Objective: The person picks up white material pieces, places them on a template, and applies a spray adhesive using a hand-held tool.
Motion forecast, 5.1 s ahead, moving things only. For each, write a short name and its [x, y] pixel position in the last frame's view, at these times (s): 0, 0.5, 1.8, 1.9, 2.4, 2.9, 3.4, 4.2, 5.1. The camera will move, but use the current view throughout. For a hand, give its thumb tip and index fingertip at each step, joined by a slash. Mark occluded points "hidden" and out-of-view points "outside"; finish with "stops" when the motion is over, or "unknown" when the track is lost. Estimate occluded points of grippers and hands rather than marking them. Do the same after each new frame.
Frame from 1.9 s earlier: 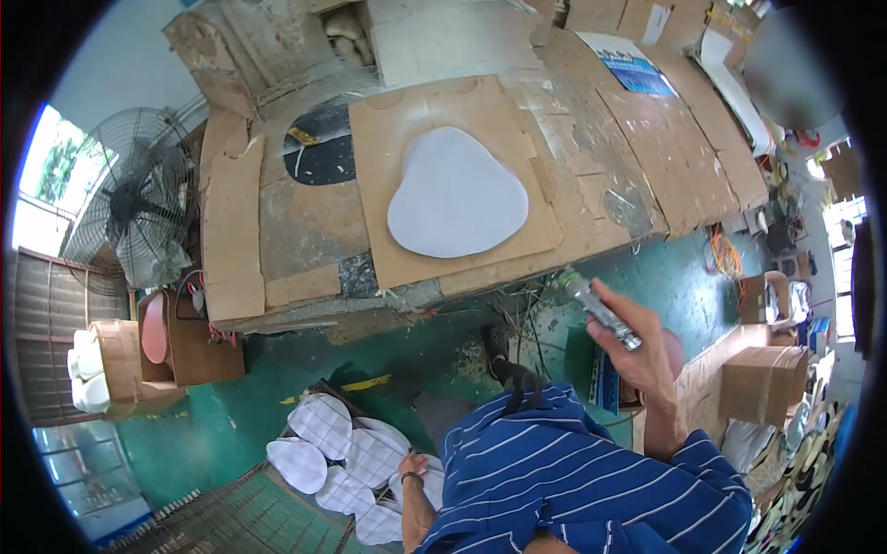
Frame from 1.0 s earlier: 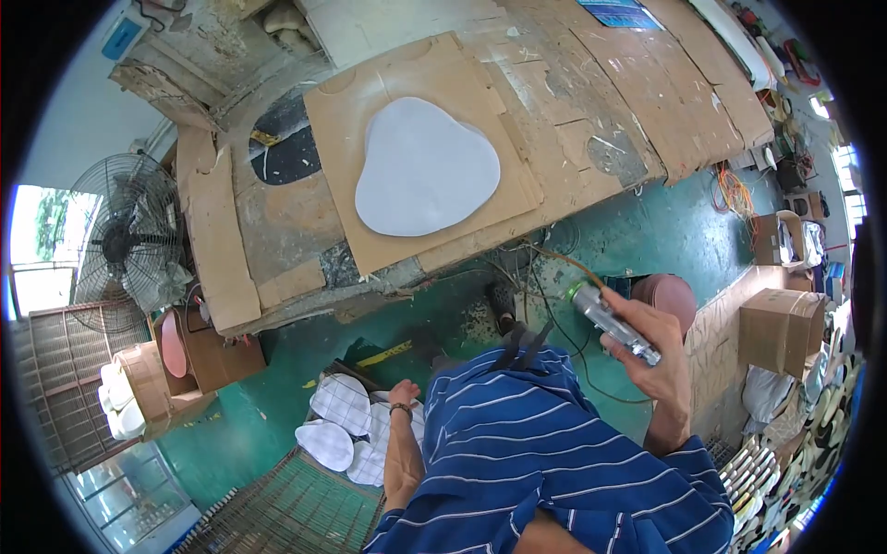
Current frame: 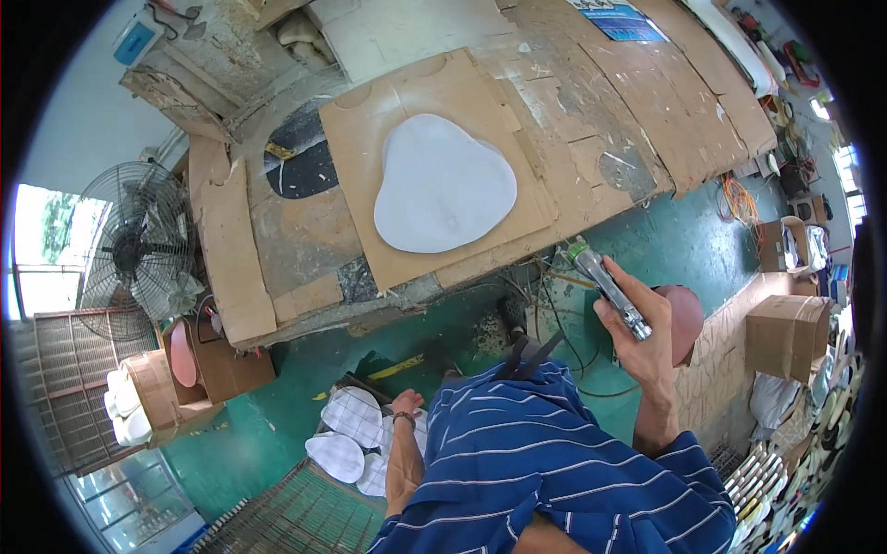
metal spray gun: [607, 287] [604, 303] [640, 349] [636, 362] [608, 346] [616, 358] [550, 295] [477, 286] [442, 271]
white saddle-shaped fabric piece: [442, 187] [442, 187] [442, 187] [442, 187] [442, 187] [447, 185] [449, 180] [446, 178] [442, 158]
left hand: [410, 389]/[412, 387] [407, 372]/[408, 371] [405, 284]/[401, 276] [399, 270]/[394, 263] [388, 251]/[382, 241] [400, 243]/[385, 239] [389, 221]/[364, 220] [400, 235]/[398, 224] [419, 181]/[414, 173]
right hand: [601, 308]/[608, 261] [599, 329]/[605, 273] [628, 380]/[637, 328] [636, 378]/[644, 327] [606, 369]/[608, 316] [618, 380]/[613, 334] [557, 315]/[548, 276] [492, 296]/[476, 268] [451, 280]/[451, 237]

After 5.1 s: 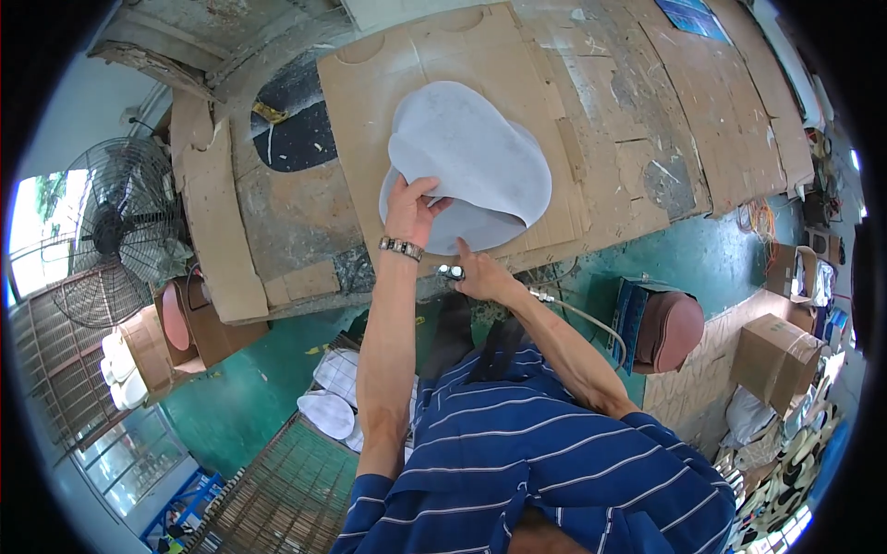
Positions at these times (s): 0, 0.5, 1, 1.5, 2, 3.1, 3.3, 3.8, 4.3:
metal spray gun: [452, 273] [457, 249] [498, 292] [505, 352] [452, 398] [568, 419] [618, 399] [628, 400] [661, 400]
white saddle-shaped fabric piece: [468, 154] [407, 133] [336, 460] [395, 486] [349, 488] [363, 461] stops
left hand: [435, 179]/[430, 164] [326, 172]/[330, 121] [340, 439]/[313, 418] [410, 476]/[404, 470] [375, 482]/[371, 478] [415, 407]/[415, 405] [415, 407]/[415, 404] [395, 365]/[392, 358] [406, 372]/[407, 366]
right hand: [461, 285]/[465, 233] [468, 263]/[481, 206] [508, 309]/[482, 265] [513, 362]/[485, 329] [456, 413]/[444, 380] [560, 430]/[567, 403] [611, 411]/[626, 378] [624, 416]/[639, 377] [650, 413]/[670, 377]

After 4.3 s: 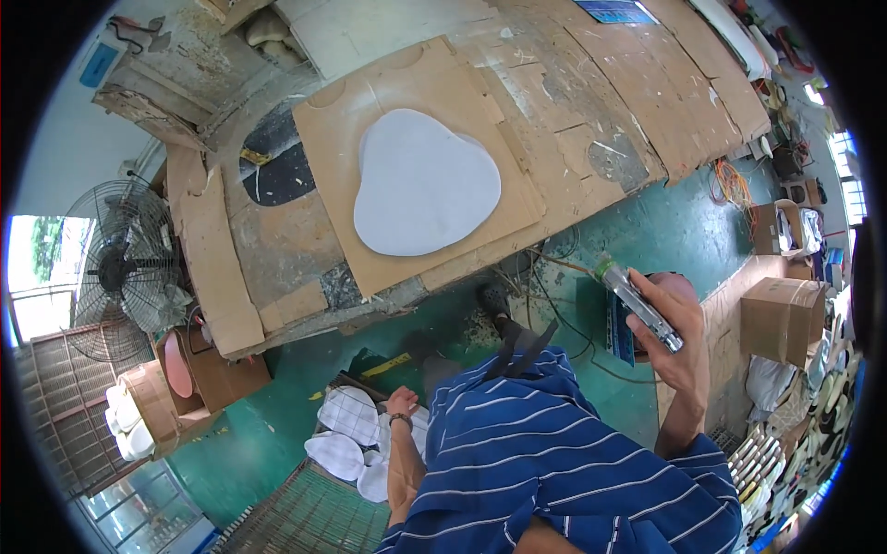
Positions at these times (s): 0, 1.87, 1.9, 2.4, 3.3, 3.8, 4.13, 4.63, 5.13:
metal spray gun: [638, 303] [630, 331] [631, 332] [598, 364] [476, 263] [487, 221] [479, 295] [415, 383] [415, 421]
white saddle-shaped fabric piece: [424, 186] [424, 186] [424, 186] [424, 186] [429, 152] [308, 245] [363, 433] [401, 497] [424, 497]
left hand: [406, 389]/[406, 384] [390, 310]/[387, 302] [387, 300]/[384, 292] [369, 250]/[360, 243] [391, 171]/[384, 153] [285, 303]/[259, 275] [354, 465]/[334, 458] [414, 518]/[410, 517] [441, 461]/[444, 461]
right hand: [634, 325]/[635, 274] [635, 361]/[627, 299] [636, 358]/[631, 296] [613, 391]/[595, 332] [486, 280]/[479, 228] [495, 234]/[481, 197] [489, 305]/[457, 273] [425, 389]/[396, 374] [420, 427]/[398, 408]

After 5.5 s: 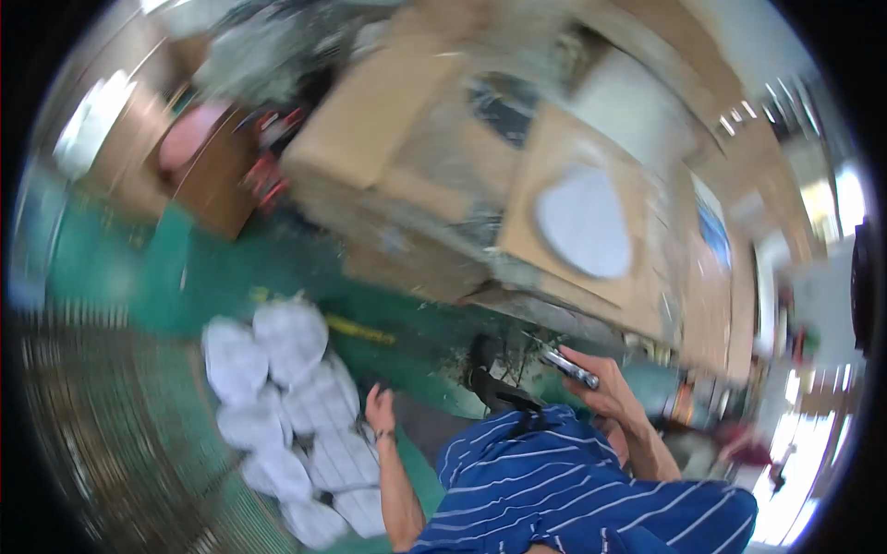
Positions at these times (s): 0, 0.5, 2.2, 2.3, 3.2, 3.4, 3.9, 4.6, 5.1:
metal spray gun: [568, 367] [703, 354] [714, 320] [716, 320] [710, 352] [719, 343] [715, 364] [697, 382] [708, 382]
left hand: [386, 394]/[375, 387] [400, 415]/[399, 410] [420, 371]/[414, 365] [419, 374]/[413, 367] [430, 355]/[425, 349] [426, 363]/[420, 357] [426, 357]/[422, 352] [520, 217]/[517, 210] [532, 224]/[527, 212]
right hand: [570, 384]/[565, 348] [699, 366]/[710, 336] [709, 335]/[722, 302] [709, 333]/[722, 302] [707, 375]/[717, 330] [711, 357]/[726, 323] [708, 380]/[724, 341] [688, 396]/[704, 360] [700, 392]/[714, 367]

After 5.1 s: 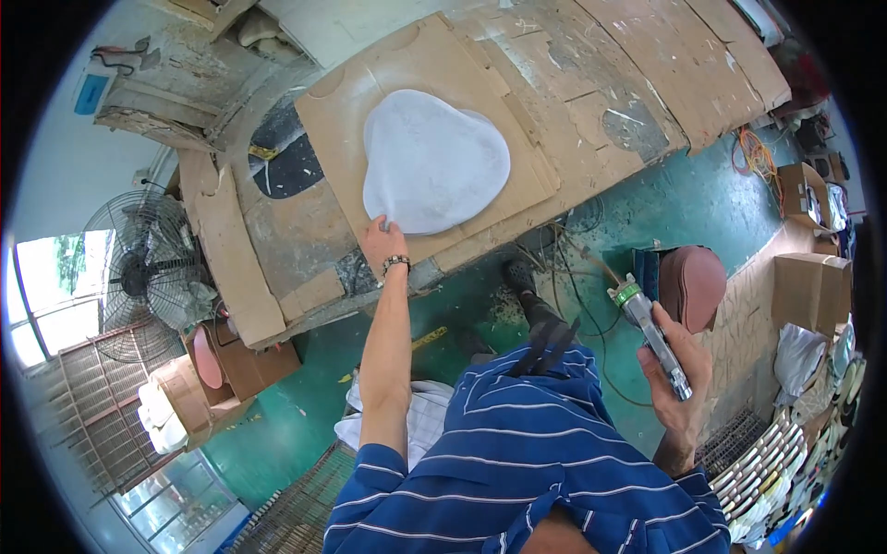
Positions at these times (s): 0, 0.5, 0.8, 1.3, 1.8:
metal spray gun: [651, 337] [624, 295] [502, 239] [490, 233] [481, 355]
white saddle-shaped fabric piece: [434, 163] [416, 154] [421, 84] [177, 356] [419, 534]
left hand: [392, 225]/[381, 219] [371, 221]/[368, 216] [364, 124]/[359, 99] [292, 384]/[262, 354] [461, 513]/[451, 510]
right hand: [643, 356]/[654, 307] [621, 311]/[621, 256] [505, 256]/[490, 196] [502, 246]/[478, 207] [492, 359]/[449, 342]

